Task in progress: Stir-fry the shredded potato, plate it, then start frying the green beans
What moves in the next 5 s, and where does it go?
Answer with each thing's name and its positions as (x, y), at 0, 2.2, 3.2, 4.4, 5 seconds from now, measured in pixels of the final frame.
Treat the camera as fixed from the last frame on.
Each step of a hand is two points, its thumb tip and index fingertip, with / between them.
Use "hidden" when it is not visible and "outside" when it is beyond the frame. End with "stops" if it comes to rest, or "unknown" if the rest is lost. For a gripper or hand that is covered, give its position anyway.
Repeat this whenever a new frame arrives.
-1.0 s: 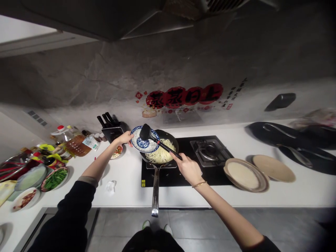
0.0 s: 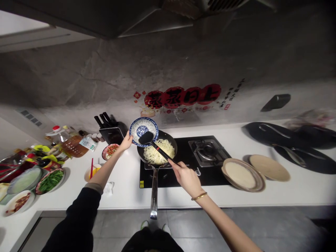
blue-and-white patterned plate: (144, 132) (118, 177) (119, 184) stops
black spatula: (161, 152) (167, 145) (167, 149) (165, 145) (172, 157)
left hand: (133, 135)/(134, 129) (112, 187)/(112, 184) unknown
right hand: (175, 168)/(169, 159) (178, 148)/(174, 147) (174, 150)/(172, 149) (170, 151)/(173, 152) (188, 158)/(180, 153)

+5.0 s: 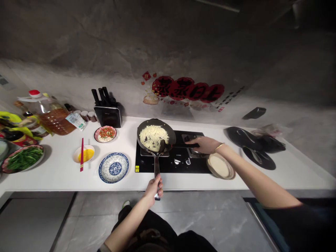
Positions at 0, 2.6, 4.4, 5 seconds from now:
black spatula: (177, 146) (101, 129) (173, 157) (174, 158)
white and teal seasoning bag: (76, 121) (67, 118) (149, 109) (142, 118)
left hand: (161, 172)/(161, 181) (65, 123)/(69, 127) (144, 107)/(142, 110) (138, 115)/(136, 117)
right hand: (194, 148)/(186, 143) (98, 139)/(102, 141) (174, 173)/(173, 169) (176, 175)/(175, 171)

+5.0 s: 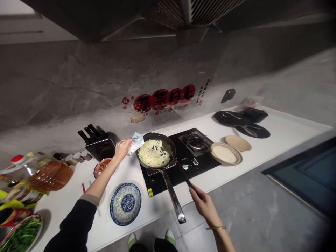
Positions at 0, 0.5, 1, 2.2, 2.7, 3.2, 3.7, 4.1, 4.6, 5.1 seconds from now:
black spatula: (181, 169) (177, 168) (180, 169) (137, 161) (90, 176) (87, 176) (171, 161) (164, 147) (168, 152) (172, 159)
white and teal seasoning bag: (135, 142) (134, 146) (141, 134) (84, 155) (60, 182) (60, 185) stops
left hand: (131, 141)/(130, 143) (132, 144)/(130, 147) (135, 133)/(135, 135) (72, 161)/(76, 158) (53, 185)/(57, 184) (58, 190)/(53, 192) (172, 188)/(179, 196) stops
right hand: (189, 188)/(187, 183) (187, 188)/(185, 182) (188, 184)/(186, 179) (142, 182)/(145, 185) (92, 193)/(97, 200) (89, 191)/(94, 194) (182, 161)/(177, 158) (175, 150)/(170, 148) (179, 153)/(174, 150) (182, 157)/(176, 156)

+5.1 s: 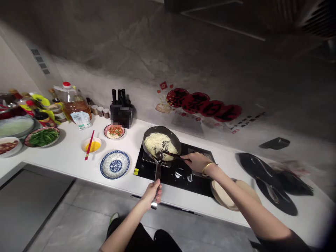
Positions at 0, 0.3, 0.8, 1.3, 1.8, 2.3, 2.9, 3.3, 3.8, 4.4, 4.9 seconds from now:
black spatula: (174, 155) (168, 144) (176, 145) (173, 153) (183, 151) (175, 143) (169, 140) (178, 154) (181, 146) (169, 144) (171, 142)
left hand: (161, 177)/(160, 187) (161, 177)/(160, 186) (161, 177)/(160, 187) (161, 177)/(160, 186) (161, 177)/(160, 186) (161, 178)/(160, 186) (161, 177)/(160, 186) (161, 177)/(160, 187) (147, 182)/(156, 191) (162, 177)/(161, 184) (162, 184)/(160, 195)
right hand: (185, 159)/(179, 156) (176, 151)/(172, 147) (188, 151)/(183, 147) (183, 155)/(177, 153) (201, 156)/(194, 154) (184, 150)/(180, 147) (178, 149)/(174, 145) (192, 155)/(185, 154) (196, 152)/(190, 149) (178, 150)/(174, 146) (178, 150)/(175, 147)

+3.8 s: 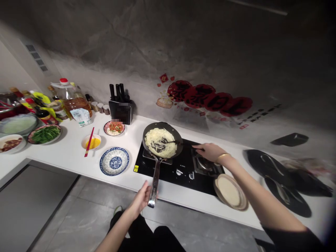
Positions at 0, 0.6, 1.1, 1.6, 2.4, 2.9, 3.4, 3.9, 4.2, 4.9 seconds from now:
black spatula: (181, 143) (169, 141) (171, 139) (179, 151) (165, 142) (184, 157) (176, 150) (170, 144) (184, 157) (190, 152)
left hand: (145, 180)/(154, 189) (160, 176)/(160, 182) (160, 182)/(158, 193) (162, 182)/(159, 186) stops
right hand: (197, 150)/(192, 147) (178, 147)/(174, 143) (178, 147)/(175, 144) (197, 154)/(190, 151) (175, 148)/(171, 144) (198, 156)/(192, 154) unknown

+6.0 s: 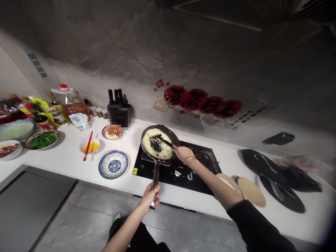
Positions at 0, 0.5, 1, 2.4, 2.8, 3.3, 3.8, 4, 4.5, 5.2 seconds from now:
black spatula: (167, 143) (178, 150) (177, 145) (171, 151) (177, 148) (188, 154) (163, 146) (172, 146) (169, 142) (171, 138)
right hand: (176, 150)/(174, 146) (192, 153)/(188, 151) (192, 152)/(188, 149) (182, 155)/(177, 151) (186, 151)/(182, 149) (201, 158)/(195, 156) (172, 151)/(168, 147) (185, 153)/(181, 149) (176, 148)/(174, 145) (177, 145)/(176, 142)

